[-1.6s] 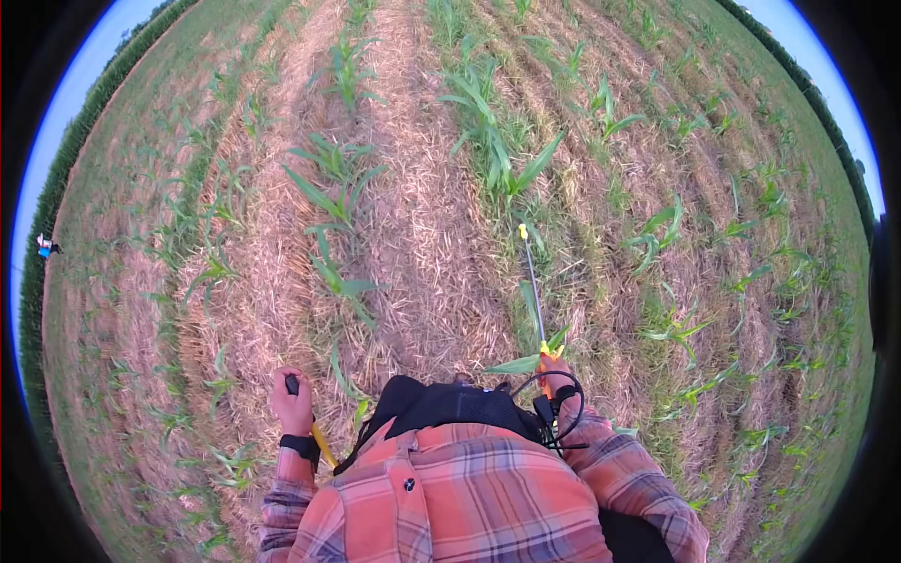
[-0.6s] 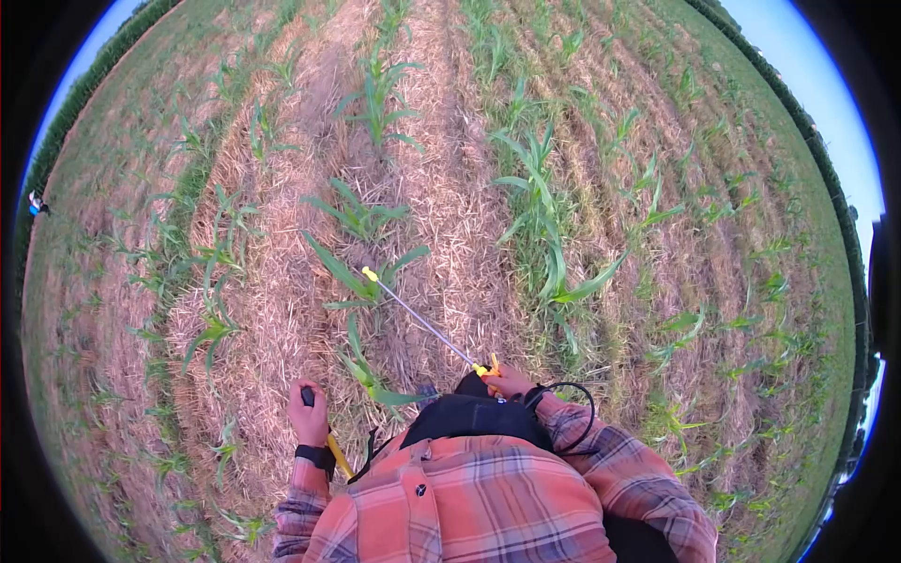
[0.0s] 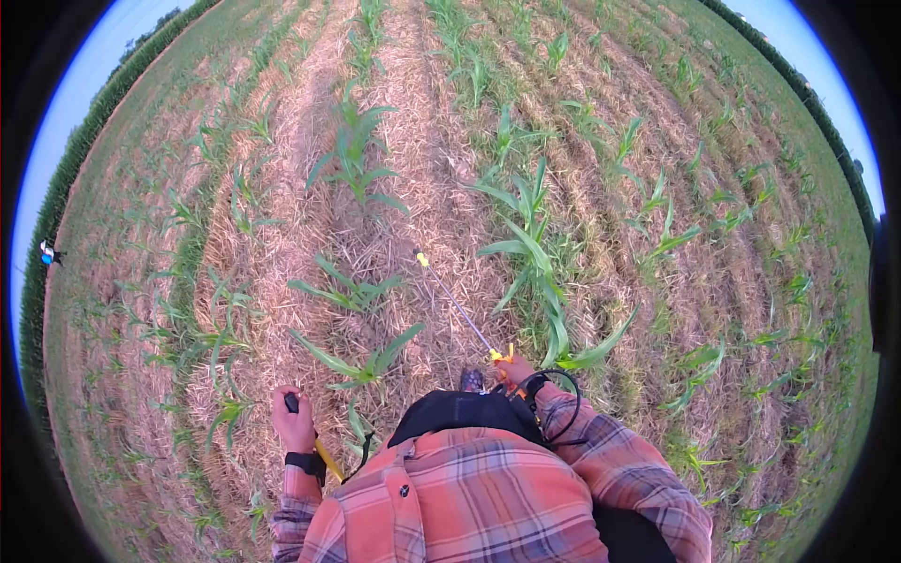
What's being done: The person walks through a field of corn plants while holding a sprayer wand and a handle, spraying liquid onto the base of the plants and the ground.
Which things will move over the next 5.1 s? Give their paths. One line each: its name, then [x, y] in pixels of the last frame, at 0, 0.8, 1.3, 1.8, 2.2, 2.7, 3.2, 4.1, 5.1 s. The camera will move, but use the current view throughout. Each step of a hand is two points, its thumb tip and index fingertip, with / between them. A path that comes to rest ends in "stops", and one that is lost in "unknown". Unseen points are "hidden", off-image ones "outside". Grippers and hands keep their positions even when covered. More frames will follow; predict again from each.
sprayer wand with yellow nozzle: [465, 314] [494, 218] [381, 182] [429, 125] [494, 103] [454, 82] [381, 68] [458, 29] [384, 22]
yellow pump handle with black grip: [291, 403] [295, 239] [276, 195] [300, 121] [320, 89] [321, 71] [317, 59] [346, 17] [336, 11]
left hand: [303, 399]/[297, 395] [305, 237]/[301, 233] [286, 193]/[283, 189] [309, 123]/[306, 118] [329, 90]/[326, 87] [328, 70]/[326, 68] [323, 59]/[321, 58] [351, 17]/[349, 16] [341, 12]/[339, 10]
right hand: [496, 363]/[498, 367] [507, 258]/[506, 265] [421, 206]/[429, 214] [450, 150]/[453, 155] [497, 126]/[498, 130] [461, 96]/[462, 102] [406, 73]/[410, 78] [460, 39]/[460, 43] [403, 22]/[406, 26]

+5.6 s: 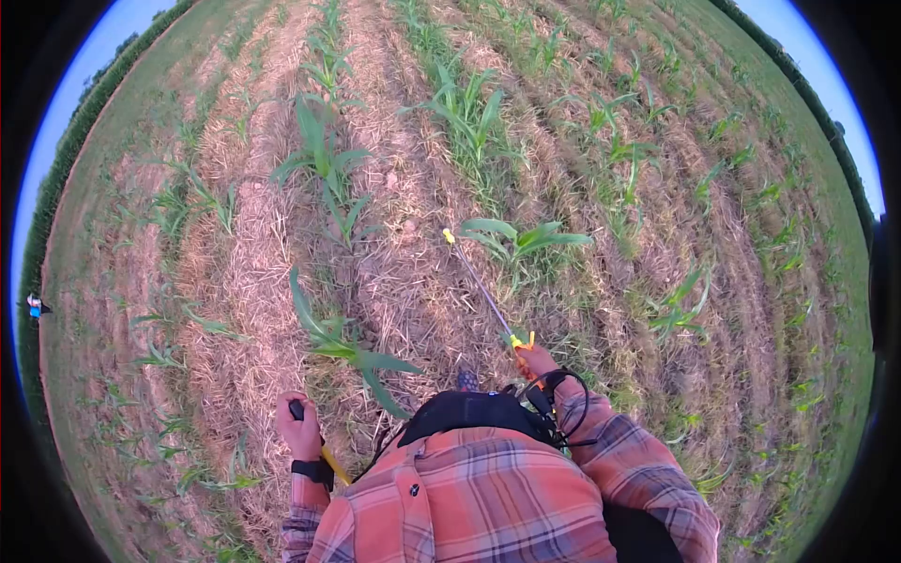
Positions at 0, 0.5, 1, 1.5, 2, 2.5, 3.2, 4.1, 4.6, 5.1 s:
sprayer wand with yellow nozzle: [489, 296] [544, 220] [418, 183] [374, 152] [454, 92] [418, 74] [359, 67] [401, 27] [354, 30] [394, 11]
yellow pump handle with black grip: [297, 411] [278, 312] [246, 231] [249, 174] [276, 111] [275, 90] [285, 49] [312, 39] [279, 5] [317, 12]
left hand: [308, 404]/[301, 399] [289, 310]/[284, 304] [257, 227]/[252, 224] [258, 171]/[255, 167] [286, 111]/[283, 106] [283, 88]/[280, 86] [292, 49]/[290, 47] [315, 38]/[313, 39] [284, 5]/[280, 6] [319, 12]/[318, 11]
right hand: [517, 348]/[519, 352] [555, 269]/[554, 277] [446, 218]/[450, 226] [411, 174]/[416, 181] [465, 117]/[467, 124] [430, 92]/[432, 98] [386, 73]/[389, 79] [410, 35]/[411, 39] [374, 30]/[377, 33] [400, 17]/[402, 20]

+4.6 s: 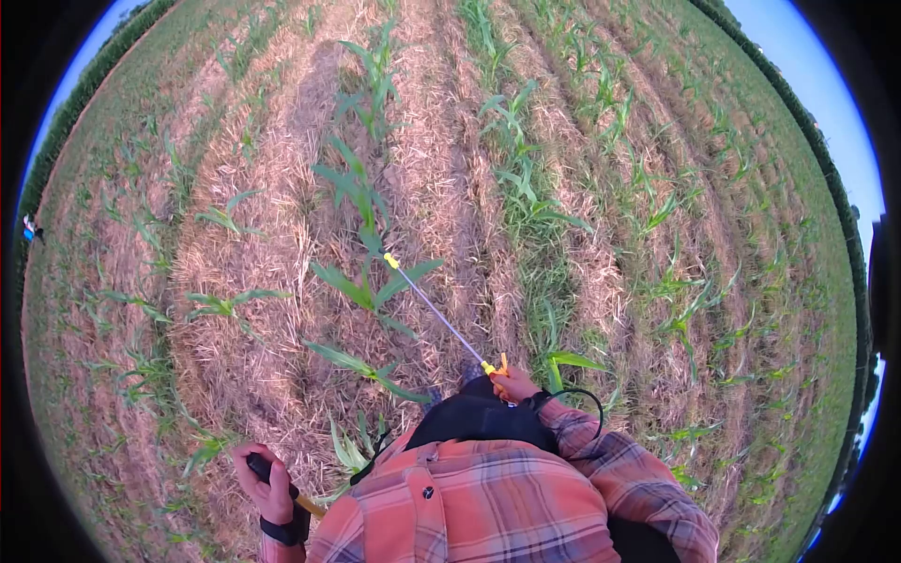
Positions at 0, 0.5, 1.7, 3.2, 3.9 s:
sprayer wand with yellow nozzle: [443, 320] [524, 235] [430, 129] [476, 48] [441, 30]
yellow pump handle with black grip: [263, 469] [355, 272] [305, 101] [362, 21] outside
left hand: [276, 459]/[262, 453] [362, 272]/[359, 266] [319, 105]/[313, 99] [367, 22]/[365, 19] outside
right hand: [492, 375]/[495, 380] [538, 288]/[539, 293] [472, 156]/[476, 165] [486, 62]/[487, 67] [459, 40]/[460, 45]

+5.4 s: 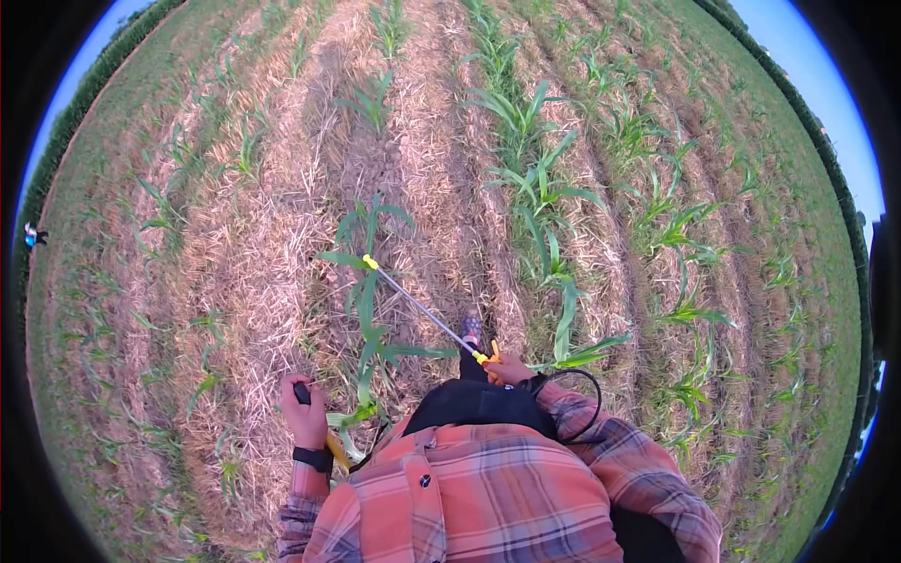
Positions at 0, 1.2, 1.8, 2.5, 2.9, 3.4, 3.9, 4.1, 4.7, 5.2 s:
sprayer wand with yellow nozzle: [429, 314] [515, 156] [405, 116] [502, 70] [514, 65] [433, 44] [419, 29] [448, 21] [495, 13] outside
yellow pump handle with black grip: [301, 393] [339, 145] [325, 89] [368, 28] [372, 21] [360, 7] outside outside outside outside
left hand: [315, 389]/[307, 383] [347, 146]/[343, 139] [334, 91]/[331, 85] [373, 30]/[371, 27] [377, 22]/[375, 19] [365, 9]/[363, 6] outside outside outside outside
right hand: [483, 363]/[487, 369] [530, 191]/[529, 198] [448, 132]/[451, 141] [510, 88]/[509, 93] [515, 80]/[514, 85] [452, 53]/[455, 59] [441, 37]/[443, 42] [461, 30]/[462, 34] [494, 22]/[494, 24] [449, 2]/[450, 5]

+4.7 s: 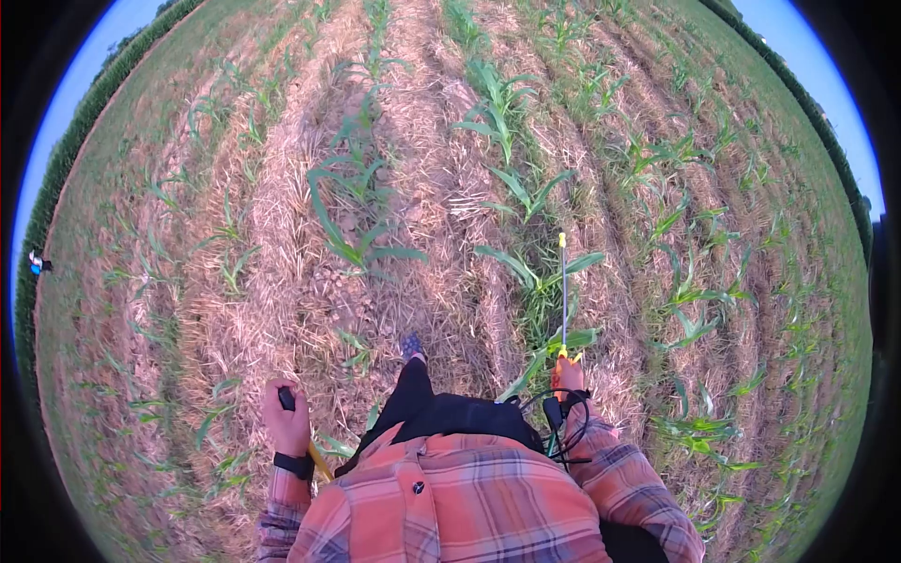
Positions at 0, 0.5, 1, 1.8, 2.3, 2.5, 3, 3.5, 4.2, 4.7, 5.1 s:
sprayer wand with yellow nozzle: [565, 307] [437, 231] [379, 199] [489, 111] [410, 97] [382, 88] [402, 63] [475, 46] [431, 27] [398, 23] [440, 11]
yellow pump handle with black grip: [287, 398] [248, 286] [244, 231] [300, 104] [289, 72] [290, 68] [316, 38] [345, 16] [340, 5] outside outside
left hand: [297, 394]/[290, 388] [259, 282]/[253, 276] [255, 228]/[250, 221] [309, 105]/[305, 100] [296, 73]/[294, 69] [297, 68]/[295, 65] [320, 39]/[319, 35] [351, 18]/[350, 16] [345, 6]/[343, 4] outside outside
right hand: [562, 357]/[560, 361] [463, 279]/[466, 286] [420, 230]/[423, 240] [494, 136]/[494, 143] [427, 112]/[430, 120] [407, 100]/[411, 106] [423, 76]/[425, 83] [477, 60]/[477, 65] [439, 34]/[439, 38] [417, 26]/[419, 30] [448, 18]/[448, 21]

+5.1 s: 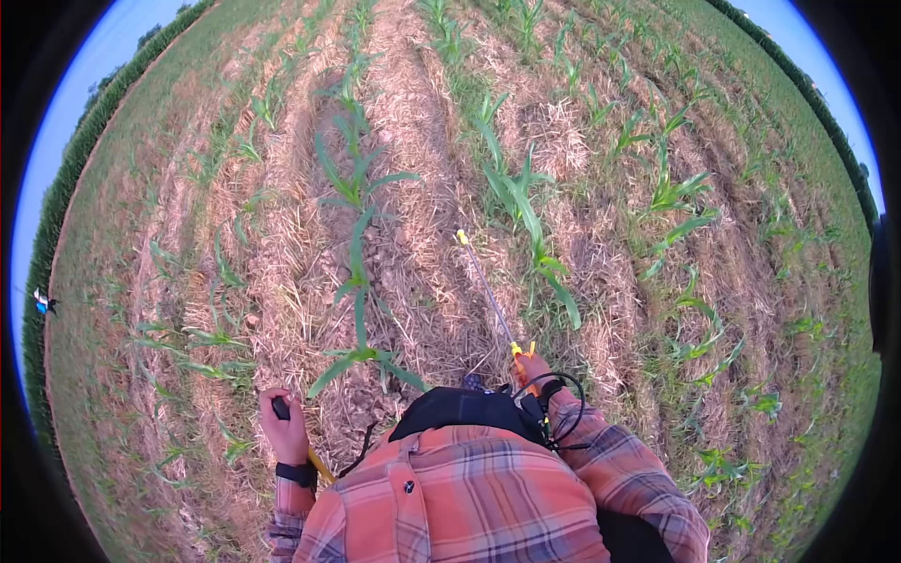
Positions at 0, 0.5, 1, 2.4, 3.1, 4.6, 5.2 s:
sprayer wand with yellow nozzle: [493, 301] [532, 251] [415, 199] [500, 90] [393, 72] [422, 22] [392, 32]
yellow pump handle with black grip: [282, 408] [285, 323] [260, 226] [321, 76] [319, 48] [340, 11] outside
left hand: [293, 401]/[286, 396] [297, 318]/[290, 312] [270, 221]/[265, 217] [328, 77]/[325, 73] [325, 48]/[323, 46] [344, 12]/[342, 10] outside
right hand: [517, 353]/[516, 361] [542, 300]/[541, 308] [445, 235]/[452, 244] [501, 114]/[501, 120] [419, 77]/[422, 83] [433, 28]/[434, 30] [411, 32]/[415, 37]

